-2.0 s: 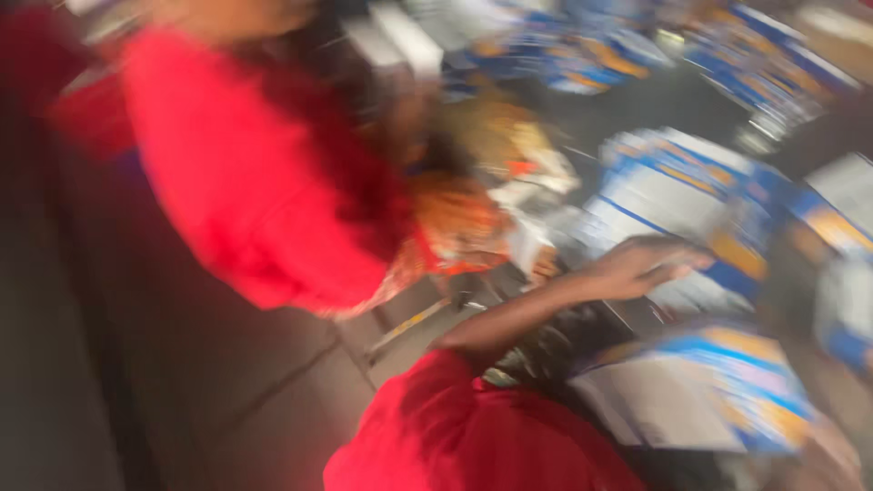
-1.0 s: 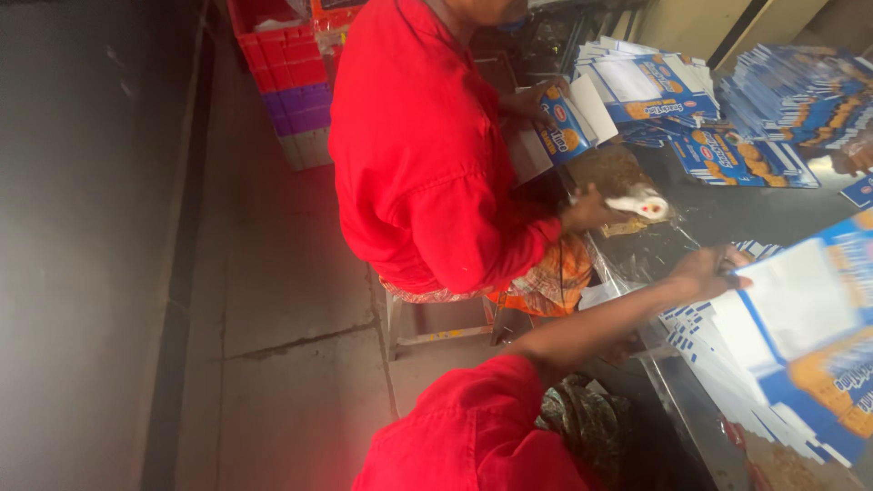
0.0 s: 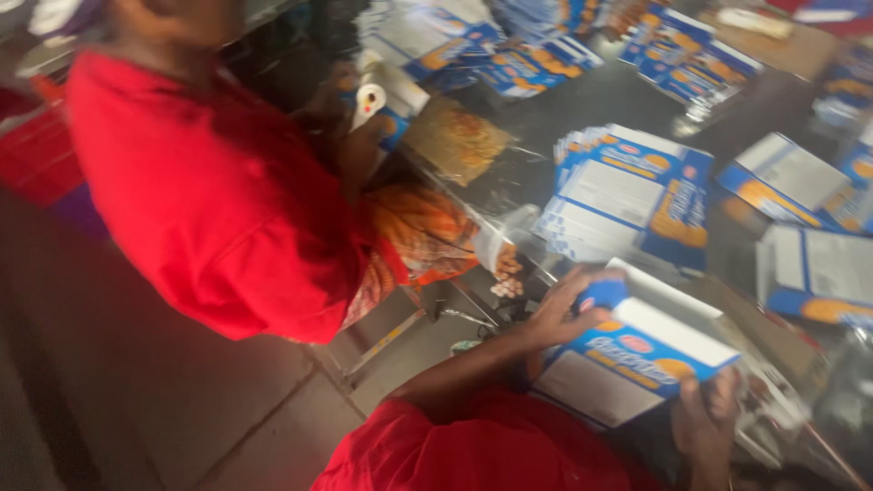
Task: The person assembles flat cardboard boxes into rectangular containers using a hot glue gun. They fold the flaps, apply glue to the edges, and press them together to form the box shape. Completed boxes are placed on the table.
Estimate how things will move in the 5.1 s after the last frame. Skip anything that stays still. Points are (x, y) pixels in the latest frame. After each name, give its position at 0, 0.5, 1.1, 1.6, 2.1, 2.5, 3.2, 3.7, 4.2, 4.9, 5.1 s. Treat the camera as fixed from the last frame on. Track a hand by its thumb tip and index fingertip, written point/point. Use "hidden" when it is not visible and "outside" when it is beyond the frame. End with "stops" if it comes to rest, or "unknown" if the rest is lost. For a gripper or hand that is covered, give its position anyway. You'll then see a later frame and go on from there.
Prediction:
white hot glue gun: (764, 389) (764, 389) (750, 395) (690, 395) (711, 385) (758, 387) (751, 385) stops
blue cracker box: (628, 355) (623, 402) (607, 356) (612, 346) (610, 339) (616, 349) (599, 376) hidden hidden hidden hidden
left hand: (609, 314)/(609, 277) (624, 393)/(631, 357) (607, 355)/(600, 313) (614, 355)/(607, 311) (615, 358)/(607, 314) (613, 358)/(606, 317) (601, 336)/(625, 334) (587, 189)/(620, 199) (603, 243)/(684, 265) (617, 200)/(588, 165) (587, 187)/(572, 176)
right hand: (688, 379)/(686, 365) (697, 414)/(708, 407) (722, 426)/(732, 391) (633, 414)/(648, 396) (646, 409)/(657, 395) (699, 393)/(714, 387) (671, 386)/(676, 370) (748, 408)/(746, 398) (653, 319)/(662, 306) (635, 366)/(637, 363) (633, 387)/(639, 371)

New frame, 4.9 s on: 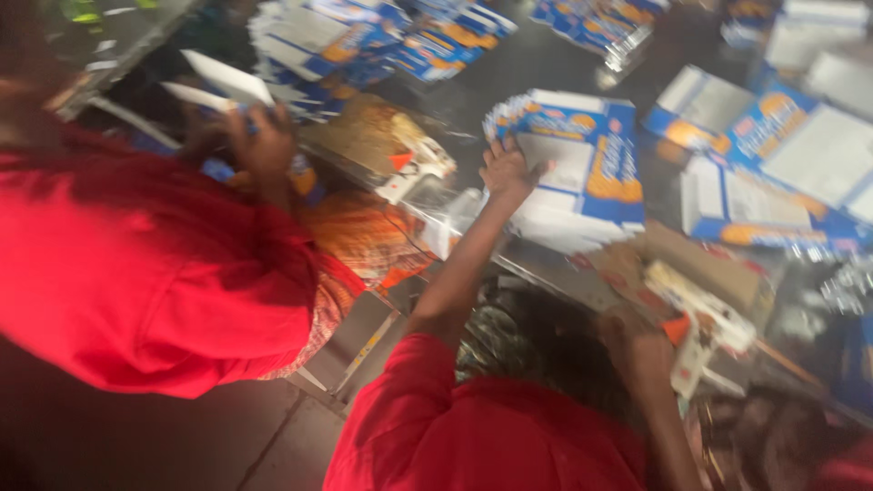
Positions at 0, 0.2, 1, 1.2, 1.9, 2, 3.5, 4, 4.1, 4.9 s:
white hot glue gun: (703, 314) (703, 314) (703, 314) (703, 314) (703, 314) (703, 314) (685, 328) (706, 300) (711, 313) (711, 313)
blue cracker box: (573, 161) (566, 151) (590, 309) (590, 330) (582, 333) (566, 325) (584, 296) (584, 310) (598, 322) hidden
left hand: (552, 163)/(517, 134) (522, 155)/(506, 148) (581, 256)/(546, 217) (573, 295)/(561, 249) (584, 333)/(577, 295) (569, 316)/(558, 283) (579, 321)/(560, 284) (559, 300)/(534, 276) (567, 313)/(554, 288) (520, 178)/(497, 175)
right hand: (604, 319)/(606, 315) (607, 339)/(609, 323) (610, 344)/(623, 313) (645, 334)/(656, 302) (711, 363)/(715, 354) (711, 370)/(716, 355) (636, 350)/(650, 334) (697, 324)/(723, 339) (653, 326)/(663, 295) (772, 341)/(762, 322)

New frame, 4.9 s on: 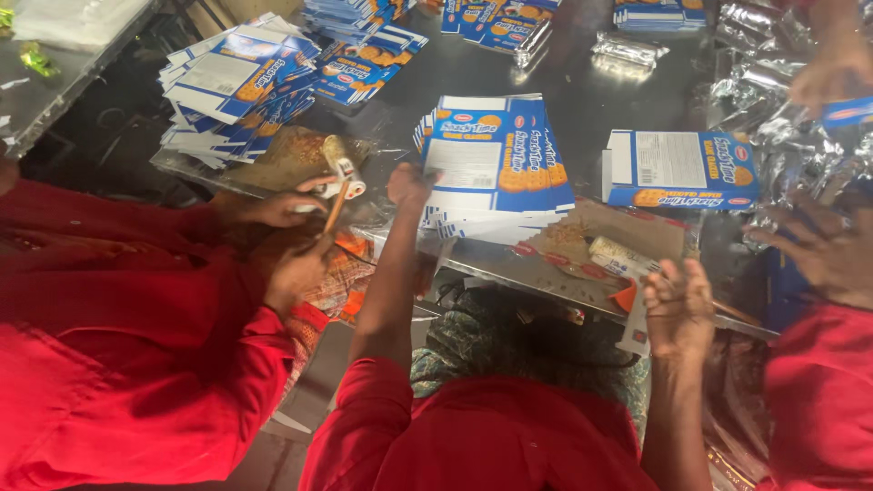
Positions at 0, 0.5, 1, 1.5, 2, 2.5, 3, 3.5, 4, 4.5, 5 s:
white hot glue gun: (633, 270) (633, 270) (633, 270) (633, 270) (633, 270) (633, 270) (628, 285) (610, 297) (627, 281) (631, 272) (631, 272)
blue cracker box: (480, 157) (529, 236) (523, 300) (554, 294) (548, 282) (533, 287) (511, 280) (518, 290) (521, 285) (528, 314) (778, 232)
left hand: (444, 171)/(422, 172) (515, 296)/(517, 272) (490, 254)/(472, 231) (517, 308)/(506, 249) (547, 314)/(540, 275) (520, 298)/(507, 262) (513, 296)/(487, 262) (522, 309)/(498, 274) (521, 306)/(498, 272) (511, 303)/(495, 285) (466, 188)/(429, 170)
right hand: (697, 281)/(687, 265) (542, 286)/(592, 236) (549, 332)/(551, 303) (583, 267)/(585, 250) (512, 255)/(507, 235) (607, 242)/(591, 230) (611, 328)/(604, 298) (573, 326)/(579, 308) (592, 312)/(605, 293) (608, 303)/(613, 275) (740, 286)/(724, 267)

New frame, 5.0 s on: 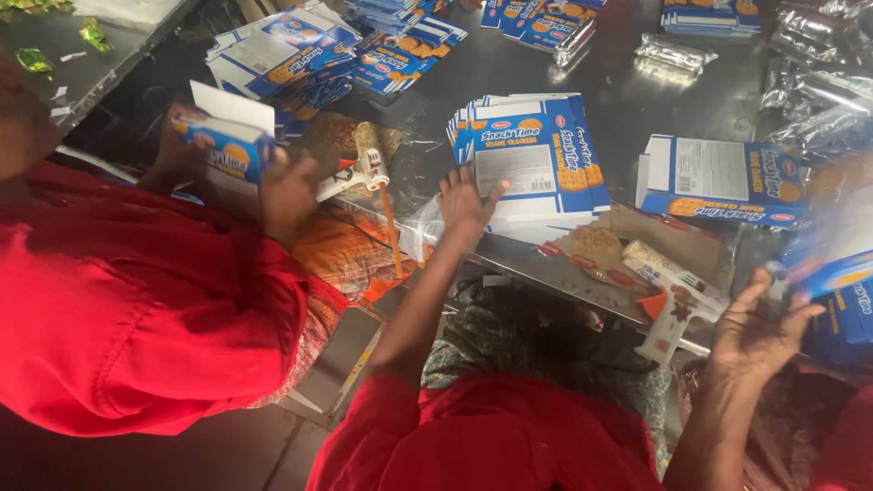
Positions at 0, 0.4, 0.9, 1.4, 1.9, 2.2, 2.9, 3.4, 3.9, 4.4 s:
white hot glue gun: (678, 284) (678, 284) (678, 284) (678, 284) (678, 284) (678, 284) (670, 287) (653, 302) (651, 291) (678, 285)
blue cracker box: (529, 161) (505, 144) (579, 236) (555, 286) (569, 314) (568, 314) (551, 306) (542, 286) (549, 282) (552, 288)
left hand: (508, 188)/(472, 169) (464, 158)/(452, 156) (546, 291)/(547, 264) (521, 264)/(507, 235) (542, 310)/(541, 269) (540, 298)/(540, 281) (548, 308)/(534, 269) (545, 297)/(521, 261) (551, 306)/(530, 265) (548, 304)/(529, 268)
right hand: (789, 305)/(772, 285) (703, 292)/(705, 274) (572, 305)/(619, 258) (565, 338)/(574, 311) (624, 318)/(637, 285) (619, 314)/(614, 297) (671, 324)/(660, 304) (619, 340)/(613, 311) (608, 317)/(614, 304) (637, 309)/(647, 294)

